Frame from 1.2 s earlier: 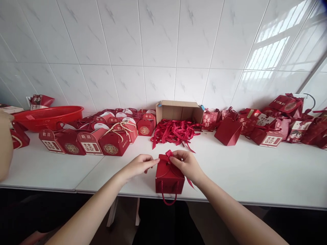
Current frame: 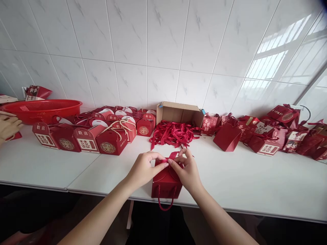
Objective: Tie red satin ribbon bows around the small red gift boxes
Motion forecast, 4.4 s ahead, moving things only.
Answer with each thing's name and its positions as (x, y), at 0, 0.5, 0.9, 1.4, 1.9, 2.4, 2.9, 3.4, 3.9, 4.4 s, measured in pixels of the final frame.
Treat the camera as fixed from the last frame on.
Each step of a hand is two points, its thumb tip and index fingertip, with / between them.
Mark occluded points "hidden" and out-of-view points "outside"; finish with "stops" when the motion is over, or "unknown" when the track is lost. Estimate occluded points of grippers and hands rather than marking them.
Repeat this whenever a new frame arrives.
red satin ribbon: (169, 160) (169, 161) (169, 161) (172, 165) (176, 172) (174, 171) (175, 173) (177, 169) stops
left hand: (168, 162)/(166, 163) (167, 161)/(167, 161) (166, 159)/(170, 158) (168, 162)/(167, 162) (169, 164)/(170, 165) (163, 165)/(162, 166) (165, 163)/(158, 170) (175, 160)/(172, 165) (175, 166)/(167, 168) (174, 161)/(167, 166)
right hand: (169, 159)/(177, 159) (168, 163)/(165, 161) (167, 162)/(165, 169) (173, 161)/(169, 166) (171, 160)/(173, 153) (180, 164)/(171, 166) (181, 166)/(168, 172) (177, 158)/(181, 156) (180, 153)/(185, 154) (177, 157)/(183, 167)

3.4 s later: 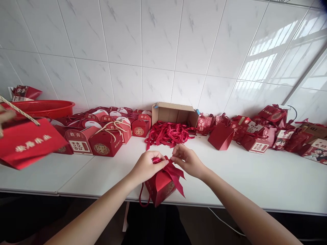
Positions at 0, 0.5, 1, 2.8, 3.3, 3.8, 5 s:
red gift box with red cord handle: (161, 185) (161, 185) (162, 186) (271, 156) (271, 156) (271, 156) hidden
red gift box with gold rope handle: (30, 143) (30, 143) (30, 143) (30, 143) (30, 143) (109, 161) (157, 141)
left hand: (169, 161)/(166, 165) (169, 166)/(162, 168) (168, 161)/(162, 167) (152, 175)/(152, 172) (127, 175)/(122, 167) (113, 165)/(93, 150) (159, 154)/(159, 146)
right hand: (171, 159)/(175, 156) (174, 153)/(179, 154) (170, 158)/(177, 167) (234, 178)/(240, 175) unknown

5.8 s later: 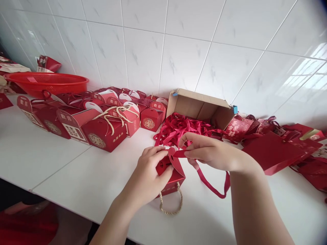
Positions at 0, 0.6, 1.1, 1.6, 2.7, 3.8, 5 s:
red gift box with gold rope handle: (170, 174) (167, 177) (165, 176) (163, 177) (158, 184) (166, 178) (176, 175)
red satin ribbon: (202, 176) (202, 179) (190, 165) (209, 189) (181, 183) (177, 159) (166, 154)
left hand: (173, 164)/(176, 152) (167, 158)/(170, 162) (157, 148)/(163, 146) (152, 145)/(156, 156) (141, 143)/(141, 150) (149, 169)/(154, 154) (146, 184)/(150, 157)
right hand: (186, 155)/(182, 152) (177, 152)/(172, 148) (188, 129)/(180, 136) (194, 130)/(193, 144) (152, 159)/(154, 169) (187, 165)/(176, 152) (190, 165)/(183, 159)

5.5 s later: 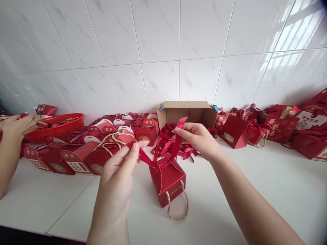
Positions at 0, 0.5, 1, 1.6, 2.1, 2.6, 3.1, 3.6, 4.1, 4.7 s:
red satin ribbon: (171, 155) (175, 155) (150, 169) (156, 171) (160, 168) (153, 156) (166, 149) (163, 151) (163, 160) (168, 171)
left hand: (139, 145)/(143, 142) (140, 129)/(136, 124) (139, 131)/(135, 130) (144, 138)/(143, 140) (131, 134)/(128, 132) (152, 139)/(142, 128) (167, 146)/(146, 124) (151, 139)/(152, 130) (120, 152)/(106, 131) (158, 176)/(154, 171)
right hand: (175, 130)/(178, 138) (181, 124)/(183, 134) (187, 120)/(186, 127) (199, 116)/(197, 124) (207, 108)/(202, 114) (184, 120)/(184, 122) (168, 145)/(160, 148) (178, 145)/(161, 151) (211, 152)/(210, 160) (180, 169)/(183, 162)

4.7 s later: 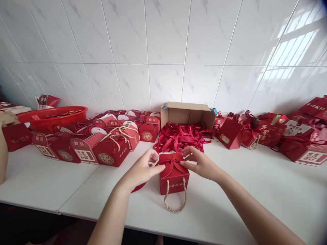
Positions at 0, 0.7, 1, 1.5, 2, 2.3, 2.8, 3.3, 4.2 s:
red gift box with gold rope handle: (173, 174) (173, 174) (176, 176) (180, 179) (181, 178) (181, 179) (182, 178) (181, 179) (179, 181)
red satin ribbon: (171, 161) (175, 163) (177, 165) (188, 162) (185, 158) (184, 157) (186, 163) (179, 159) (184, 167)
left hand: (163, 164)/(159, 160) (167, 160)/(157, 171) (165, 164)/(155, 174) (183, 166)/(183, 161) (179, 157)/(178, 159) (176, 158)/(175, 156) (177, 160)/(177, 155) (176, 158)/(173, 152) (174, 163)/(176, 160)
right hand: (182, 160)/(184, 155) (189, 159)/(192, 169) (193, 160)/(197, 171) (196, 163)/(195, 161) (194, 164)/(197, 169) (200, 158)/(206, 164) (196, 158)/(193, 164) (179, 162)/(177, 164) (180, 161)/(179, 166)

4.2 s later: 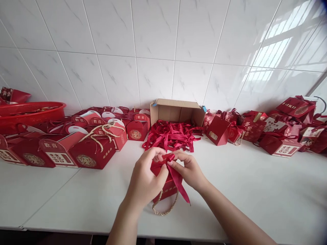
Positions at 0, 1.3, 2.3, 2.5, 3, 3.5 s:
left hand: (161, 163)/(163, 160) (168, 153)/(168, 153) (169, 163)/(166, 164) (165, 164)/(166, 165) (165, 162)/(165, 163) (167, 159)/(166, 150)
right hand: (168, 161)/(167, 166) (171, 164)/(168, 173) (172, 161)/(174, 159) (172, 162)/(170, 161) (170, 164)/(168, 167) (170, 165)/(166, 171)

